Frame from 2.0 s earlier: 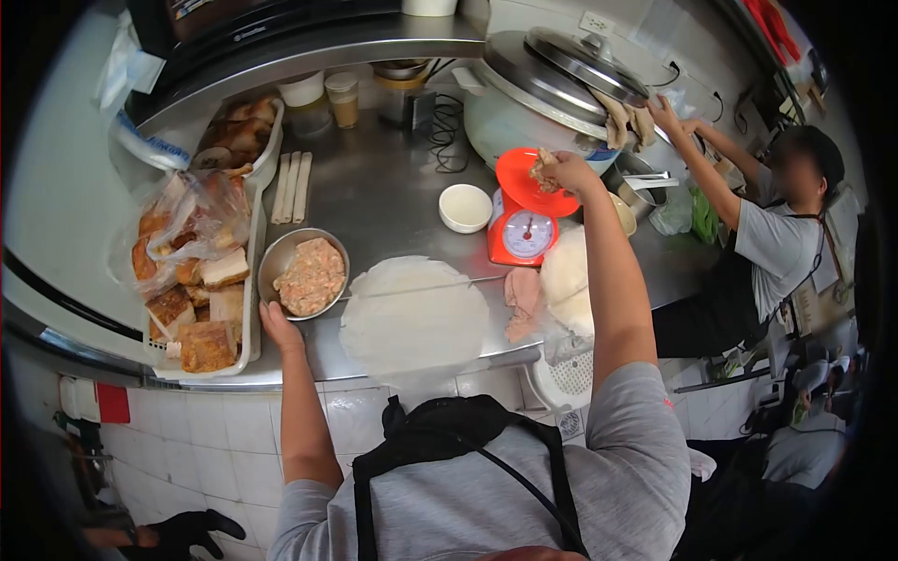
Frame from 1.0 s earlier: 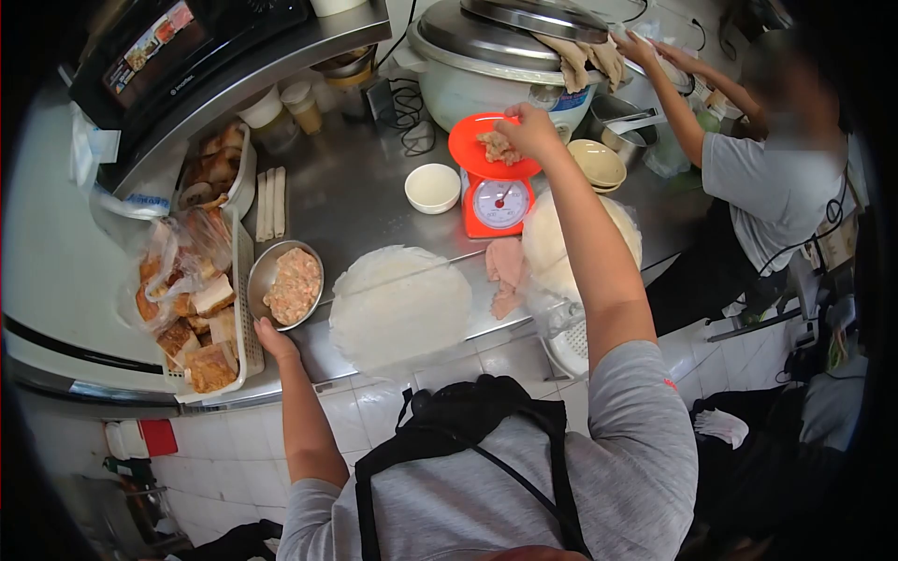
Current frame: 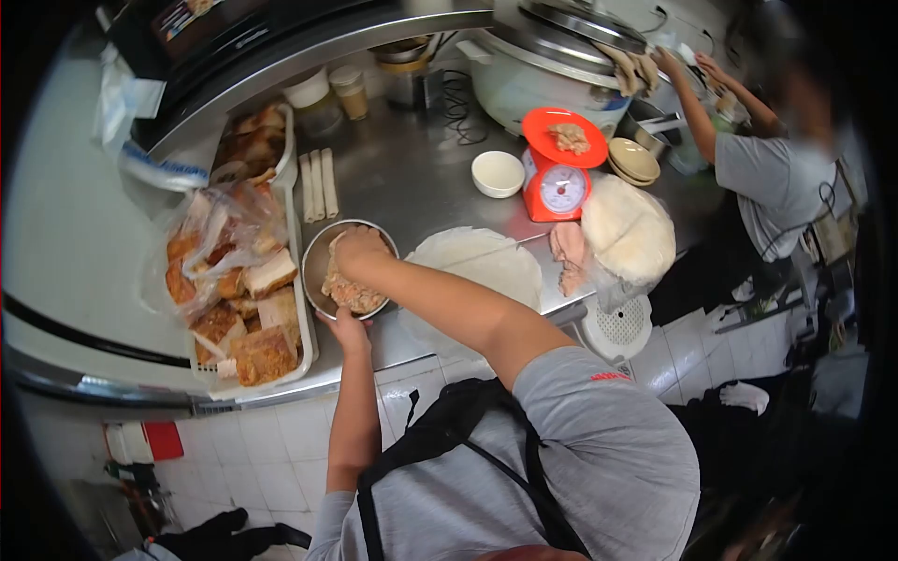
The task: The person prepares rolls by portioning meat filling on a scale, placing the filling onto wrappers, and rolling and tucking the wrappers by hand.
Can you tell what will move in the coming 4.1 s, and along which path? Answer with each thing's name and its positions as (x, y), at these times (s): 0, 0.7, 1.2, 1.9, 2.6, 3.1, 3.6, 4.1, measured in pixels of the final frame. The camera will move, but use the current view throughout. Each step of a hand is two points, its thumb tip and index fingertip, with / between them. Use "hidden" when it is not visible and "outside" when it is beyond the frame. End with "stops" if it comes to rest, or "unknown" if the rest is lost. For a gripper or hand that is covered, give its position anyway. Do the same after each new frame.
portion of minced meat filling: (568, 137) (568, 137) (568, 137) (568, 137) (568, 137) (568, 137) (557, 134) (497, 221)
left hand: (345, 305)/(319, 299) (331, 297)/(324, 292) (320, 307)/(327, 305) (326, 309)/(330, 305) (326, 308)/(332, 305) (332, 306)/(339, 306) (336, 306)/(342, 305) (325, 295)/(328, 293)
right hand: (348, 257)/(350, 247) (448, 197)/(450, 184) (556, 142)/(552, 134) (600, 146)/(596, 146) (609, 112)/(606, 118) (389, 242)/(385, 242) (556, 132)/(560, 126) (494, 213)/(478, 207)

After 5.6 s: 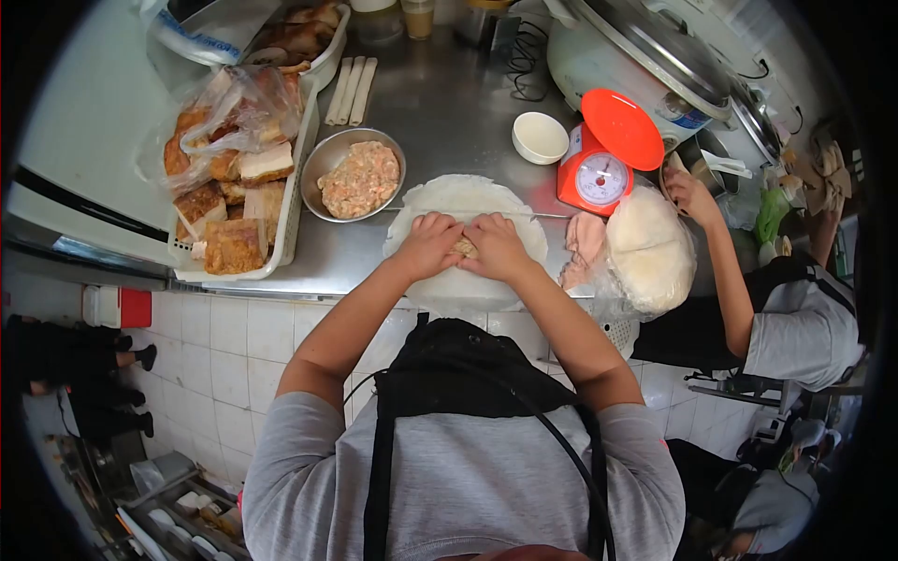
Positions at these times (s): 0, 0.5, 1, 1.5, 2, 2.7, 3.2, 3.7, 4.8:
portion of minced meat filling: (464, 247) (461, 246) (452, 245) (461, 250) (473, 250) (481, 249) (485, 249) stops
left hand: (456, 260)/(465, 229) (404, 246)/(405, 232) (435, 243)/(438, 239) (453, 255)/(459, 234) (467, 256)/(474, 228) (469, 256)/(474, 234) (479, 256)/(487, 238) (483, 258)/(488, 239) (502, 257)/(507, 239)
right hand: (462, 266)/(465, 235) (476, 258)/(482, 235) (470, 250)/(472, 246) (460, 256)/(461, 237) (468, 266)/(473, 237) (477, 260)/(481, 236) (488, 256)/(492, 247) (494, 259)/(498, 239) (510, 262)/(511, 241)

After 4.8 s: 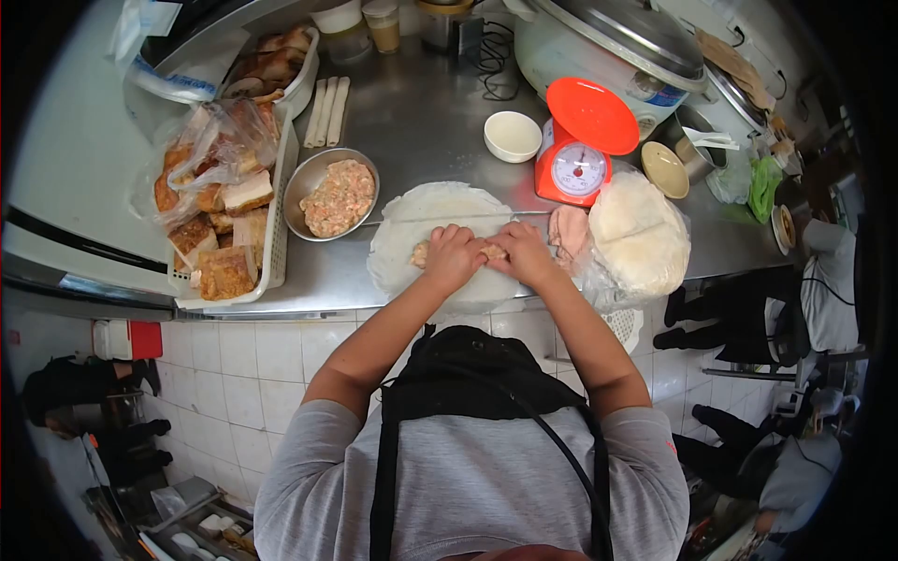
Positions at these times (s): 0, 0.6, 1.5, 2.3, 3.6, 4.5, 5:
portion of minced meat filling: (470, 252) (473, 253) (468, 252) (444, 251) stops
left hand: (483, 260)/(487, 242) (496, 258)/(498, 243) (490, 258)/(490, 248) (439, 262)/(441, 241) (413, 266)/(417, 244) (397, 270)/(397, 248) (385, 263)/(386, 248)
right hand: (492, 263)/(491, 243) (499, 258)/(504, 249) (503, 257)/(500, 244) (453, 264)/(450, 248) (424, 268)/(421, 253) (408, 261)/(409, 249) (400, 259)/(401, 248)

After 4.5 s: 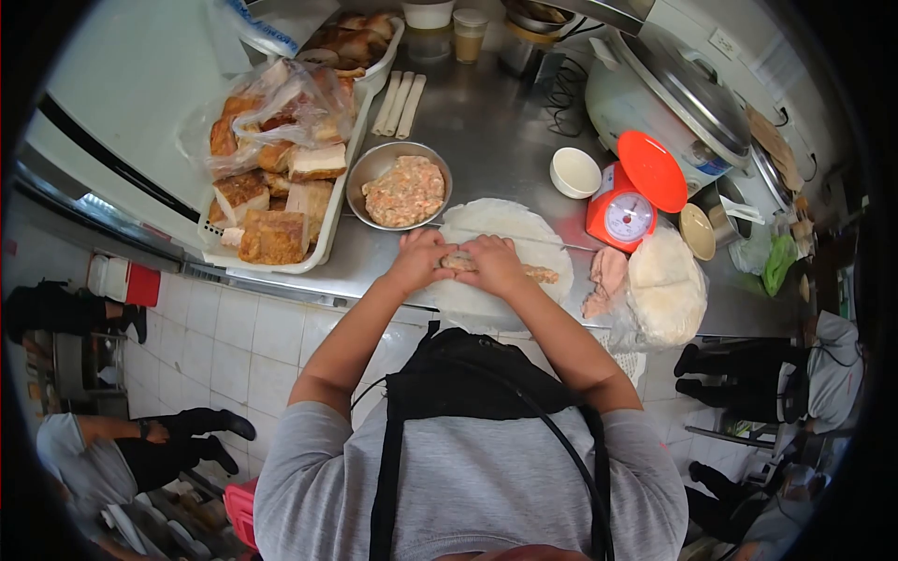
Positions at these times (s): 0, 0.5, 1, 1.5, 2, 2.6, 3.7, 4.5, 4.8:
portion of minced meat filling: (491, 266) (489, 268) (485, 268) (487, 268) (486, 268) (502, 269) (536, 275) (533, 274) (521, 272)
left hand: (448, 274)/(454, 254) (437, 265)/(443, 251) (428, 270)/(428, 251) (448, 269)/(455, 255) (464, 275)/(469, 258) (471, 273)/(472, 261) (534, 282)/(538, 270) (457, 272)/(458, 257) (450, 290)/(455, 252)
right hand: (462, 268)/(466, 257) (456, 265)/(459, 254) (443, 276)/(448, 253) (458, 278)/(461, 259) (482, 279)/(484, 262) (508, 279)/(507, 267) (542, 285)/(543, 271) (550, 290)/(550, 270) (550, 291)/(556, 261)

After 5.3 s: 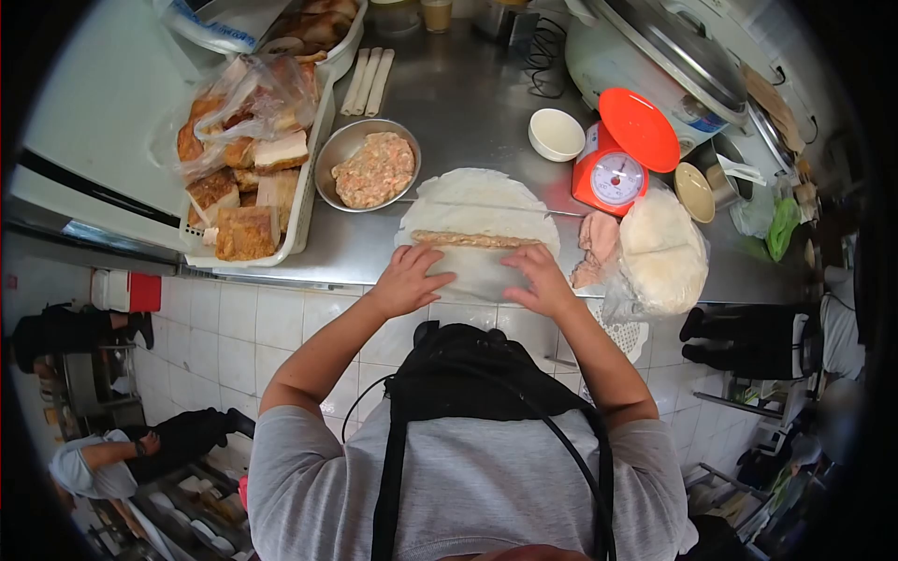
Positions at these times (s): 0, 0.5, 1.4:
portion of minced meat filling: (477, 240) (477, 240) (471, 262)
left hand: (436, 299)/(451, 275) (447, 289)/(446, 279) (452, 236)/(444, 228)
right hand: (504, 293)/(504, 262) (524, 308)/(511, 294) (501, 256)/(501, 244)

